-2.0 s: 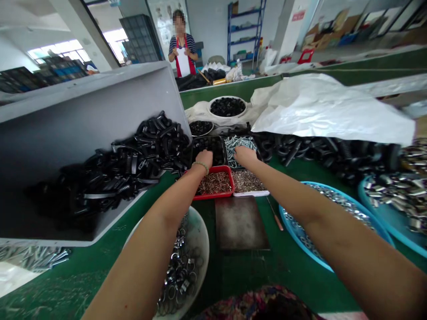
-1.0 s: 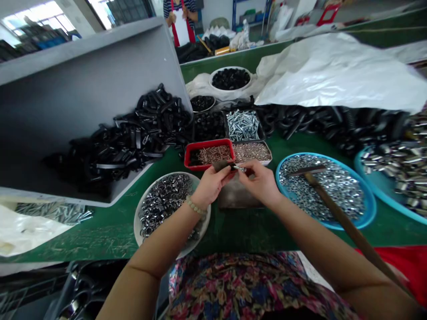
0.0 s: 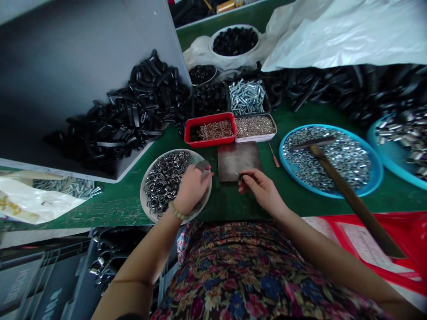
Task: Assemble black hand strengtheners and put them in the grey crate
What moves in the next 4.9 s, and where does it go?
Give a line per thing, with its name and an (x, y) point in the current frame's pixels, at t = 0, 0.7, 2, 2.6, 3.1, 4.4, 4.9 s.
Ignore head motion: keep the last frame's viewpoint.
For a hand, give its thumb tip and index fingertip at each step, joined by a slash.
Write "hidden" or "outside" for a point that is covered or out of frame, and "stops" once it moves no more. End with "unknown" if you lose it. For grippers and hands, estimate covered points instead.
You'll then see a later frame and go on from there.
black adjustment knob: (242, 180) (288, 184) (351, 178) (286, 182) (272, 187) (266, 170) (262, 174)
silver bolt: hidden (283, 171) (350, 165) (276, 173) (262, 179) (257, 163) (253, 167)
left hand: (212, 175)/(212, 172) (287, 176)/(286, 164) (313, 162)/(310, 165) (281, 171)/(275, 165) (262, 177)/(261, 174) (183, 129)/(174, 124) (186, 125)/(180, 119)
right hand: (244, 179)/(240, 176) (295, 190)/(286, 179) (353, 182)/(355, 175) (291, 184)/(283, 179) (275, 188)/(269, 182) (268, 171)/(265, 166) (267, 177)/(264, 171)

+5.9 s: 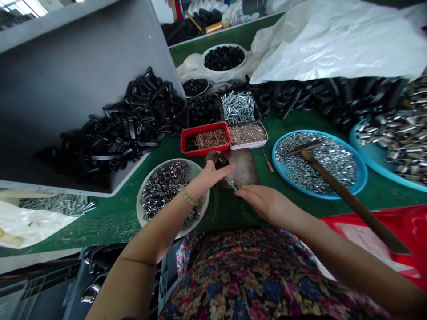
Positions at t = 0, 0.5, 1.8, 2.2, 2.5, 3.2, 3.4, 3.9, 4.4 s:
wooden-handled hammer: (330, 180) (330, 180) (330, 180) (330, 180) (330, 180) (330, 180) (330, 180) (330, 180) (293, 157)
black hand strengthener main handle: (220, 163) hidden (239, 183) (233, 180) (232, 168) (234, 171) stops
black adjustment knob: (251, 185) (252, 189) (258, 193) (244, 186) (240, 183) (235, 178) stops
silver bolt: (234, 186) (246, 180) (252, 188) hidden hidden hidden hidden hidden hidden
right hand: (249, 200)/(233, 195) (262, 193)/(249, 186) (263, 194)/(256, 180) (249, 187)/(248, 177) (221, 138)/(220, 140) (221, 137)/(217, 137) (236, 157)/(235, 159) (238, 166)/(239, 163) (287, 161)/(287, 153)

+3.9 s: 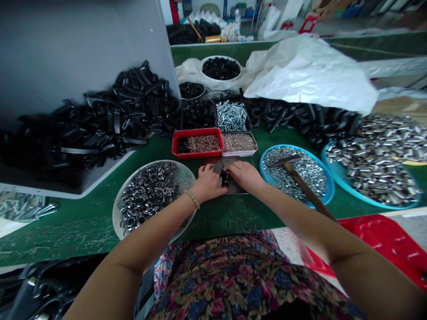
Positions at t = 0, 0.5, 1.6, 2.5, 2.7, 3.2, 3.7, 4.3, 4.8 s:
wooden-handled hammer: (304, 186) (281, 169) (253, 170) (318, 190) stops
black hand strengthener main handle: (225, 179) (226, 179) (224, 178) (228, 172) (230, 175) (230, 175) (235, 179) (227, 174) (223, 202)
black curved handle: hidden hidden hidden hidden hidden hidden hidden (276, 127) (257, 201)
black adjustment knob: (227, 185) (227, 185) hidden (238, 170) (240, 170) hidden hidden hidden hidden
shiny metal clip: hidden hidden hidden hidden hidden (244, 170) (242, 163) (218, 151) (231, 172)
left hand: (226, 187)/(225, 171) (225, 187)/(223, 170) (224, 185)/(224, 170) (240, 170)/(225, 156) (241, 176)/(227, 158) (245, 179)/(235, 153) (246, 174)/(245, 170) (225, 155)/(223, 161) (235, 177)/(227, 182)
right hand: (230, 173)/(231, 170) (276, 172)/(275, 165) (255, 172)/(251, 167) (365, 165)/(364, 162) (374, 158)/(375, 154) (250, 169)/(249, 166) (250, 159)/(244, 154) (281, 117)/(279, 116) (244, 167)/(244, 180)

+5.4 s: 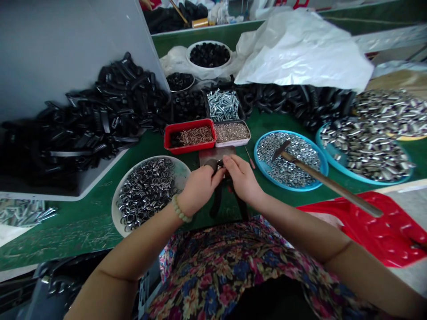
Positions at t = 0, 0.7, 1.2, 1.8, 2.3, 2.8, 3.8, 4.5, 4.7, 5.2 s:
wooden-handled hammer: (310, 172) (310, 172) (310, 172) (310, 172) (301, 161) (246, 154) (259, 135) (303, 160) stops
black hand strengthener main handle: (218, 194) (215, 176) (215, 176) (218, 173) (222, 173) (221, 173) (227, 176) stops
black curved handle: (239, 198) (207, 164) (207, 164) (221, 159) (223, 159) (223, 160) (216, 164) (213, 174) stops
shiny metal clip: (220, 164) (227, 164) (227, 164) (227, 167) (228, 164) (228, 166) (229, 159) (225, 158) stops
left hand: (223, 170)/(215, 178) (194, 134)/(198, 136) (196, 129)/(198, 124) (214, 164)/(217, 152) (218, 166)/(220, 167) (219, 169)/(219, 167) (219, 170)/(217, 174) (228, 126)/(226, 129) (229, 126)/(227, 128) (220, 154)/(222, 153)
right hand: (224, 158)/(228, 172) (203, 129)/(199, 128) (233, 158)/(231, 159) (231, 162)/(231, 163) (285, 159)/(289, 155) (249, 159)/(246, 157) (247, 136)/(248, 132) (238, 134)/(233, 133) (235, 150)/(233, 150) (229, 155)/(228, 157)

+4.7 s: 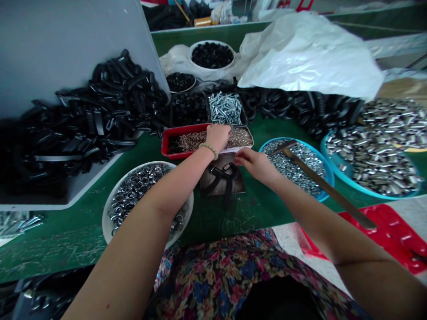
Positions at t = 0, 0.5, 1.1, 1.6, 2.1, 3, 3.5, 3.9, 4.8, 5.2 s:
wooden-handled hammer: (315, 177) (315, 177) (315, 177) (309, 170) (249, 177) (249, 187) (276, 175) (278, 182) (266, 189) (257, 185)
black curved handle: (213, 184) (213, 184) (221, 174) (223, 174) (222, 178) (219, 185) (219, 185) (225, 176) (219, 186) (218, 185)
left hand: (231, 132)/(229, 134) (222, 163)/(223, 161) (222, 178)/(221, 178) (222, 181)/(220, 183) (223, 189)/(221, 188) (226, 136)/(223, 137) (233, 131)/(231, 133) (229, 176)/(227, 175) (216, 199)/(217, 188) (208, 188)/(209, 182)
right hand: (238, 159)/(235, 159) (231, 164)/(230, 165) (253, 162)/(248, 153) (303, 173)/(304, 167) (257, 183)/(250, 168) (257, 195)/(250, 178) (275, 186)/(271, 173) (276, 190)/(271, 177) (263, 200)/(257, 178) (266, 196)/(259, 178)

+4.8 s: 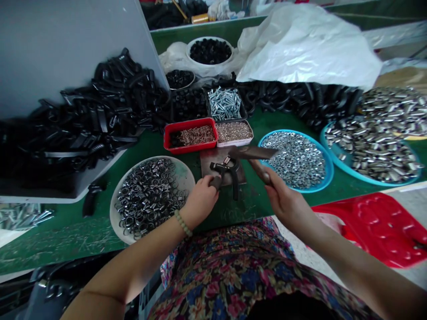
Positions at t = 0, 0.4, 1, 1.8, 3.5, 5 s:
wooden-handled hammer: (264, 175) (256, 173) (313, 170) stops
black hand strengthener main handle: (235, 180) (231, 180) (221, 174) (244, 185) hidden (82, 243)
black curved handle: (220, 178) (217, 177) (237, 171) (263, 186) hidden (59, 256)
shiny metal clip: (227, 161) (226, 162) (227, 160) (239, 157) hidden hidden
left hand: (217, 190)/(218, 179) (210, 179)/(210, 174) (179, 133)/(180, 130) (224, 165)/(228, 157) (114, 162)/(112, 163) (214, 160)/(211, 153)
right hand: (262, 188)/(256, 167) (265, 185)/(258, 168) (239, 177)/(247, 179) (253, 169)/(255, 189) unknown

